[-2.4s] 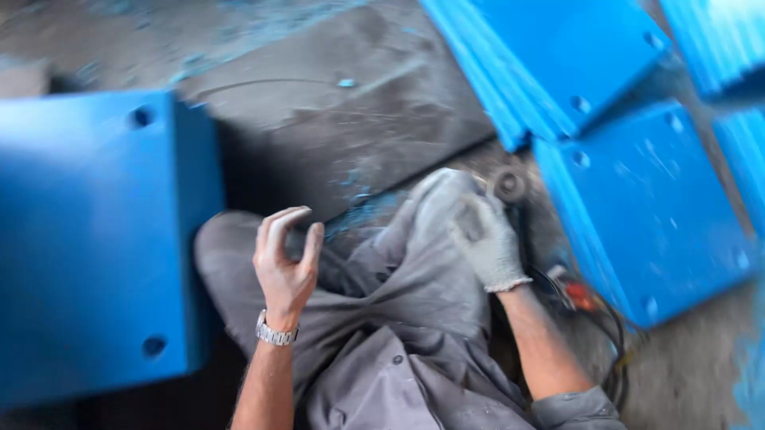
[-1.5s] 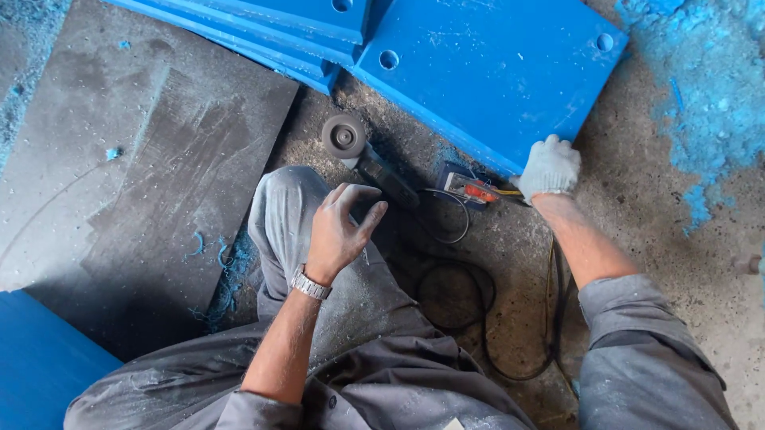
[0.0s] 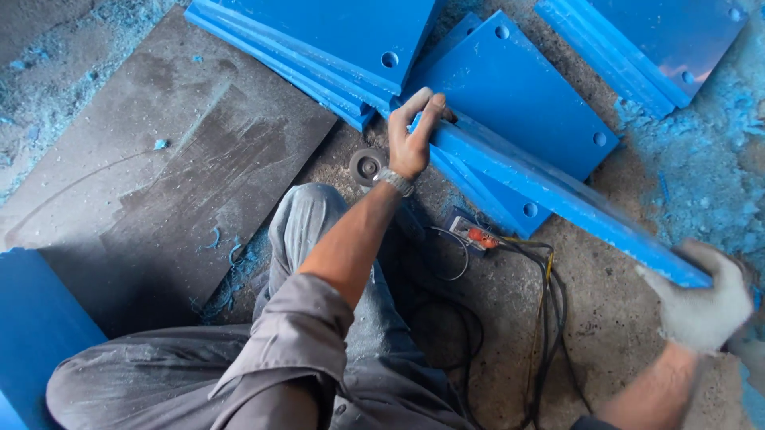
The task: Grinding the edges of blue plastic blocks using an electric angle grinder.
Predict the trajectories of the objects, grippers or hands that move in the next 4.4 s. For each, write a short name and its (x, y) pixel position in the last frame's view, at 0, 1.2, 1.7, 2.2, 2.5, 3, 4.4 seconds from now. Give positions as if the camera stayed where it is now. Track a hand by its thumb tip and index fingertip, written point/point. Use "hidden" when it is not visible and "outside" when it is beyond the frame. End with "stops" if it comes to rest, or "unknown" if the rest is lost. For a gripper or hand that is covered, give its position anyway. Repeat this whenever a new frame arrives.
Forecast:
blue plastic plate with corner holes: (556, 201) (103, 256) (105, 209) (98, 190) (105, 185) (82, 198) (142, 219)
electric angle grinder: (385, 189) (385, 189) (385, 189) (386, 192) (388, 191) (390, 198) (394, 144)
left hand: (437, 99)/(442, 119) (12, 327)/(33, 315) (116, 212)/(49, 202) (170, 167)/(113, 154) (176, 165)/(117, 149) (171, 177)/(120, 167) (130, 298)/(81, 300)
right hand: (640, 267)/(680, 255) (299, 128)/(272, 124) (253, 113)/(223, 82) (362, 205)/(388, 183) (358, 210)/(386, 190) (377, 196)/(386, 192) (367, 165)/(375, 137)

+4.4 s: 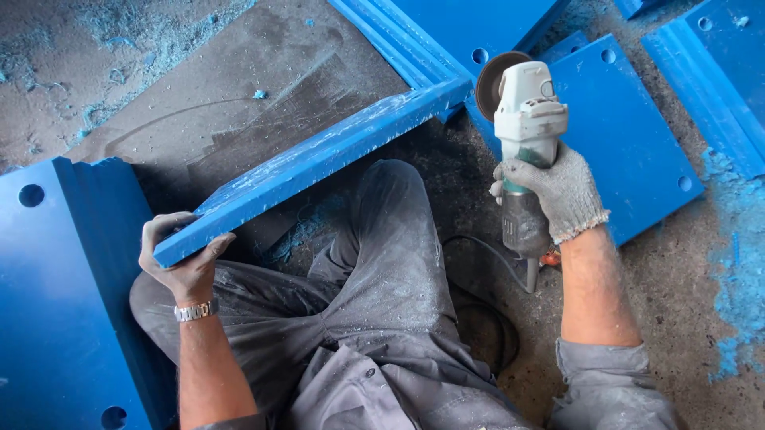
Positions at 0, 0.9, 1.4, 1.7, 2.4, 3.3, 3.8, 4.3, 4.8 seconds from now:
blue plastic plate with corner holes: (317, 164) (318, 164) (310, 172) (312, 170) (312, 170) (314, 170) (306, 171) (295, 176) (279, 186)
electric angle grinder: (526, 153) (516, 144) (470, 167) (483, 161) (471, 165) (499, 158) (327, 242) (366, 224) (316, 255)
left hand: (236, 233)/(191, 223) (237, 238)/(191, 225) (235, 238)/(190, 227) (237, 242)/(190, 228) (238, 241)/(191, 227) (240, 241)/(192, 228) (232, 235)/(189, 227) (230, 240)/(187, 233) (223, 246)/(174, 241)
right hand: (507, 167)/(513, 142) (493, 164)/(505, 141) (453, 196)/(472, 159) (465, 184)/(481, 155) (454, 186)/(466, 161) (484, 170)/(494, 144) (332, 271)/(346, 222) (362, 256)/(377, 214) (322, 282)/(331, 237)

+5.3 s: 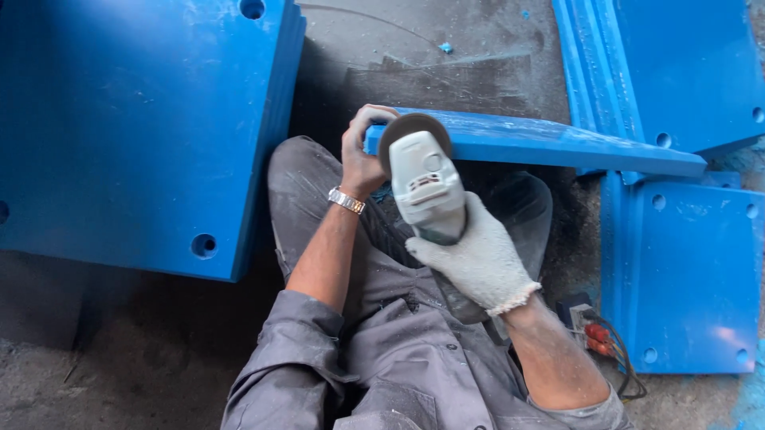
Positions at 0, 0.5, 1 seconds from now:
electric angle grinder: (435, 215) (504, 219) (430, 225)
right hand: (416, 243)/(444, 205) (471, 244)/(498, 209) (406, 251)/(434, 217)

